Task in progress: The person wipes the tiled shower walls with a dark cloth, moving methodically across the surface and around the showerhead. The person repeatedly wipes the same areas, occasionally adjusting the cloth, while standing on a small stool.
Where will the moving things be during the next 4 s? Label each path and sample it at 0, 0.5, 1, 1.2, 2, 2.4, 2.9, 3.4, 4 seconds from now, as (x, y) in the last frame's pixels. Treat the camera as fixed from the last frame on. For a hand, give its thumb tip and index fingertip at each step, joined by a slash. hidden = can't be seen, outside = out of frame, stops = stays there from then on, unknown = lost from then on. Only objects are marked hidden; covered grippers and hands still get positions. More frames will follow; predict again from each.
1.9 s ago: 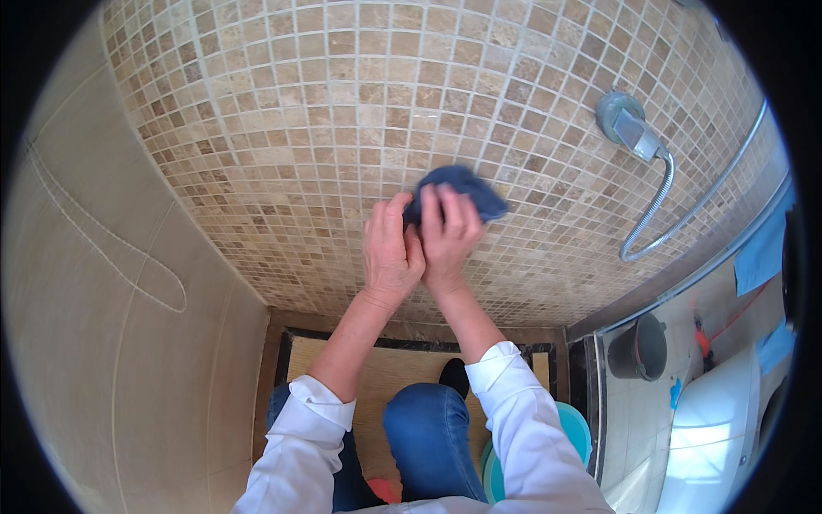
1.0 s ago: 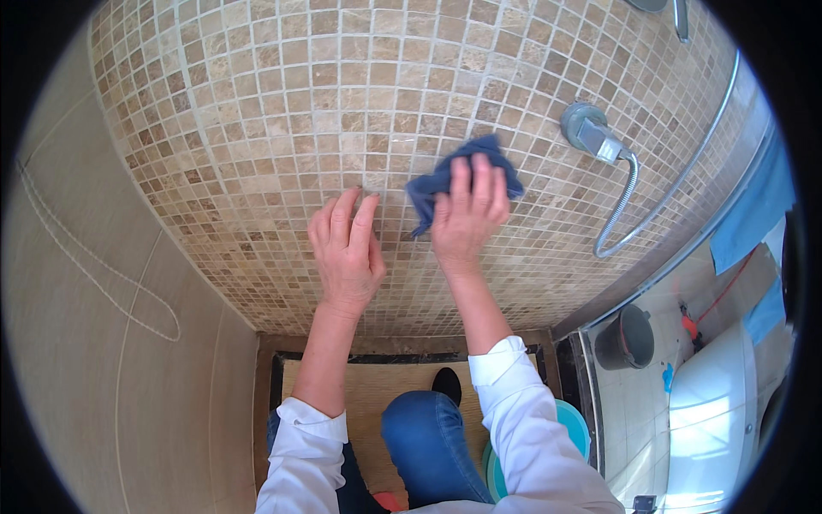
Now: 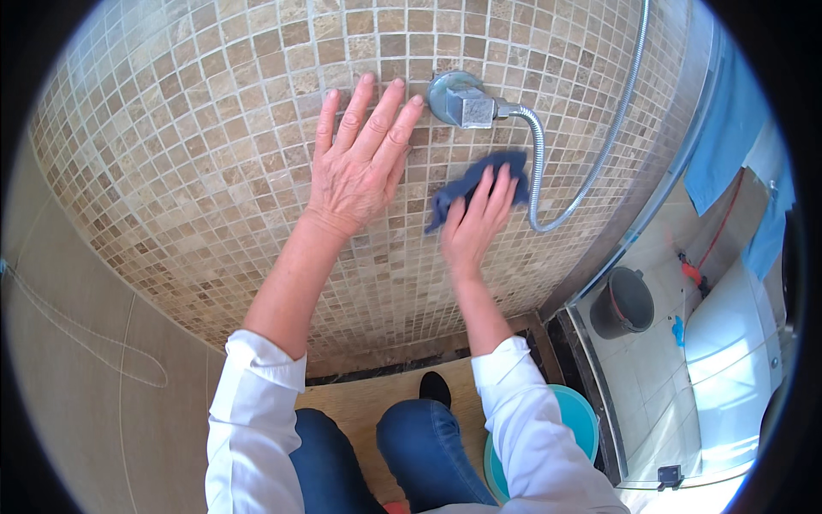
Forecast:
dark blue cloth: (480, 188) (479, 154) (459, 158) (418, 199) (380, 92) (361, 149) (299, 158) (261, 186) (188, 192)
left hand: (392, 149)/(412, 104) (395, 149)/(410, 107) (397, 147)/(411, 106) (396, 147)/(408, 106) (366, 156)/(356, 109) (333, 214)/(326, 179) (255, 213)/(250, 190) (234, 232)/(222, 224) (208, 239)/(188, 227)
right hand: (450, 201)/(477, 172) (451, 166)/(483, 133) (424, 176)/(449, 138) (399, 230)/(396, 198) (360, 149)/(355, 104) (350, 192)/(332, 154) (294, 192)/(279, 147) (277, 212)/(242, 185) (210, 229)/(179, 210)

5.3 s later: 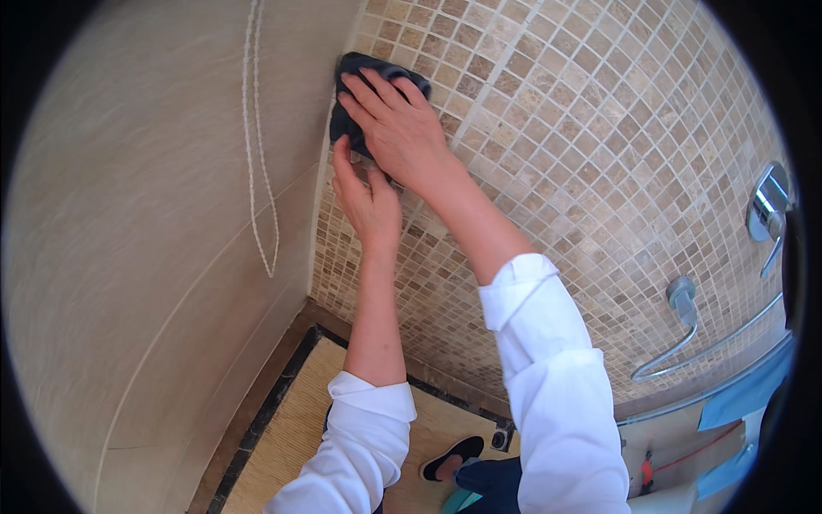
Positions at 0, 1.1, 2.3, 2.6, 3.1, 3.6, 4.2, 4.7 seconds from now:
dark blue cloth: (375, 100) (476, 119) (592, 235) (611, 247) (620, 260) (663, 307) (614, 338) (602, 344)
left hand: (369, 168)/(345, 139) (446, 183)/(447, 140) (551, 255)/(572, 228) (567, 270)/(600, 245) (573, 274)/(594, 258) (580, 293)/(600, 287) (626, 329)/(649, 328) (615, 324)/(640, 323)
right hand: (375, 132)/(351, 98) (468, 156)/(464, 116) (573, 247)/(593, 221) (587, 259)/(615, 235) (591, 260)/(632, 253) (660, 305)/(677, 308) (603, 330)/(625, 337) (600, 337)/(618, 350)

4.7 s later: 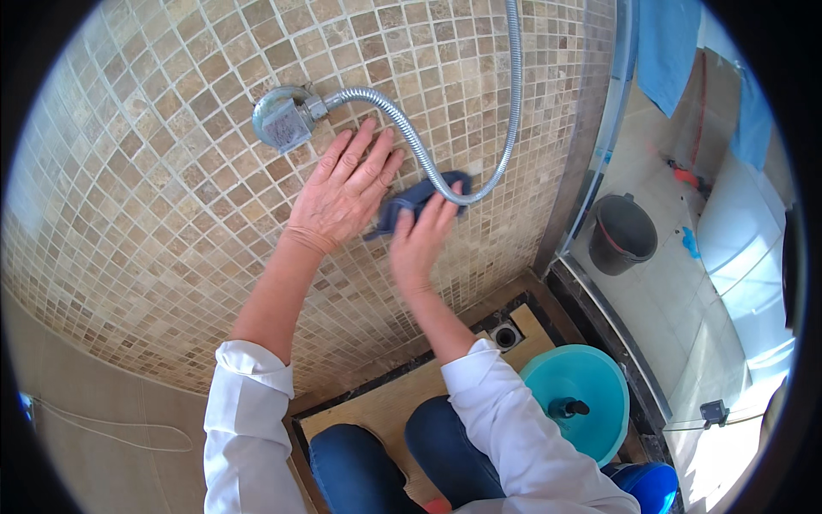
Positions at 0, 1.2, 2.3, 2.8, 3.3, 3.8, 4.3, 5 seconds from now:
dark blue cloth: (421, 204) (401, 82) (498, 209) (527, 200) (535, 185) (539, 167) (537, 150) (526, 135)
left hand: (381, 188)/(402, 149) (395, 208)/(394, 174) (448, 198)/(471, 164) (453, 206)/(478, 170) stops
right hand: (407, 204)/(451, 182) (376, 113)/(397, 67) (487, 205)/(514, 203) (516, 197)/(537, 200) (525, 184)/(548, 181) (528, 166)/(548, 163) (520, 152)/(548, 144) (503, 145)/(530, 124)

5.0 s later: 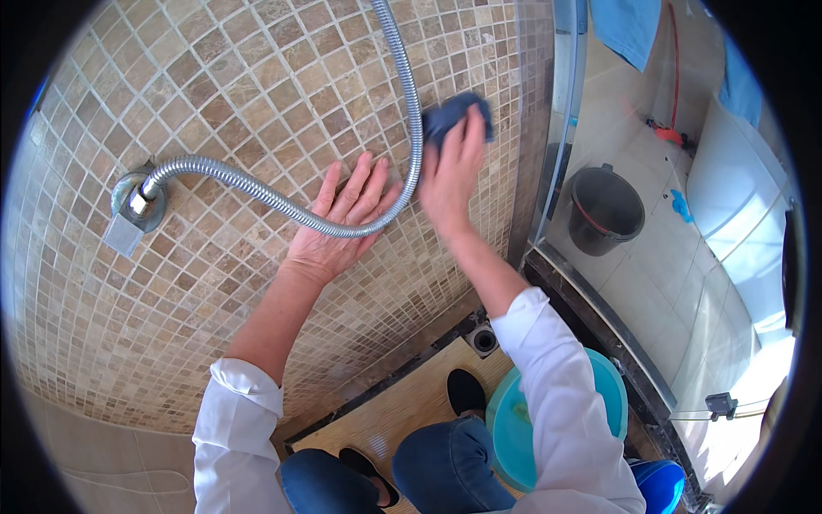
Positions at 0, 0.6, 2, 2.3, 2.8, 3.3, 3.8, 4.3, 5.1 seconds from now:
dark blue cloth: (456, 123) (456, 95) (307, 143) (374, 55) (393, 40) (442, 47) (478, 16) (486, 77) (387, 203)
left hand: (379, 227)/(400, 182) (381, 229)/(399, 183) (260, 240)/(250, 193) (274, 235)/(274, 191) (276, 234)/(272, 198) (346, 171)/(348, 111) (365, 181)/(365, 118) unknown
right hand: (429, 141)/(459, 110) (432, 107)/(465, 73) (301, 158)/(313, 106) (348, 58)/(391, 26) (360, 44)/(408, 16) (405, 53)/(443, 24) (462, 22)/outside (461, 79)/(495, 59) (354, 234)/(375, 200)

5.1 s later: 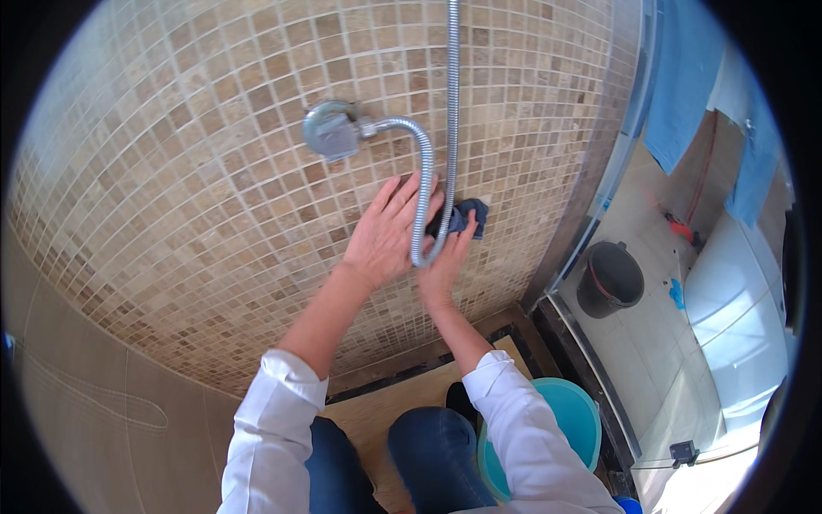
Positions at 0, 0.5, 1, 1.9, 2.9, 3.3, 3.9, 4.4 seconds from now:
dark blue cloth: (460, 220) (398, 252) (315, 189) (235, 160) (199, 240) (186, 264) (156, 291) (130, 296)
left hand: (432, 235)/(443, 194) (389, 273)/(390, 260) (277, 246)/(265, 230) (247, 238)/(222, 197) (203, 280)/(181, 267) (188, 296)/(167, 283) (170, 324)/(152, 313) (150, 327)/(130, 316)
right hand: (426, 236)/(451, 214) (371, 268)/(397, 241) (299, 224)/(294, 183) (247, 191)/(224, 148) (213, 271)/(185, 251) (202, 289)/(175, 276) (174, 315)/(151, 306) (150, 320)/(128, 307)

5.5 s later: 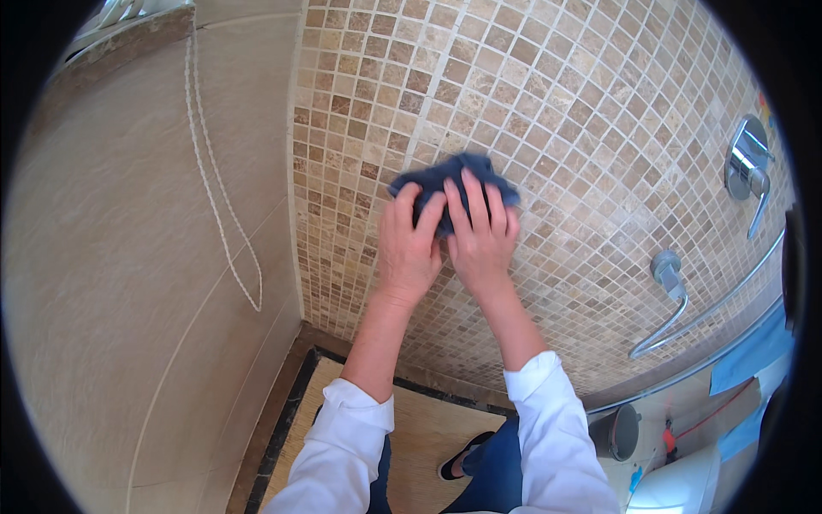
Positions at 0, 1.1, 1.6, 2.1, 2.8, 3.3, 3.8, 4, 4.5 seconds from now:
dark blue cloth: (455, 190) (476, 249) (388, 217) (354, 204) (384, 217) (395, 201) (402, 160) (371, 88) (382, 62)
left hand: (426, 233)/(439, 193) (489, 253)/(455, 230) (411, 227)/(365, 195) (378, 200)/(335, 178) (427, 228)/(389, 190) (432, 221)/(404, 174) (446, 184)/(417, 129) (421, 101)/(377, 47) (432, 82)/(398, 26)
right hand: (456, 224)/(449, 186) (528, 273)/(533, 245) (532, 264)/(546, 239) (533, 263)/(546, 238) (526, 265)/(540, 240) (529, 267)/(542, 242) (527, 265)/(541, 241) (527, 266)/(541, 242) (563, 191)/(569, 162)

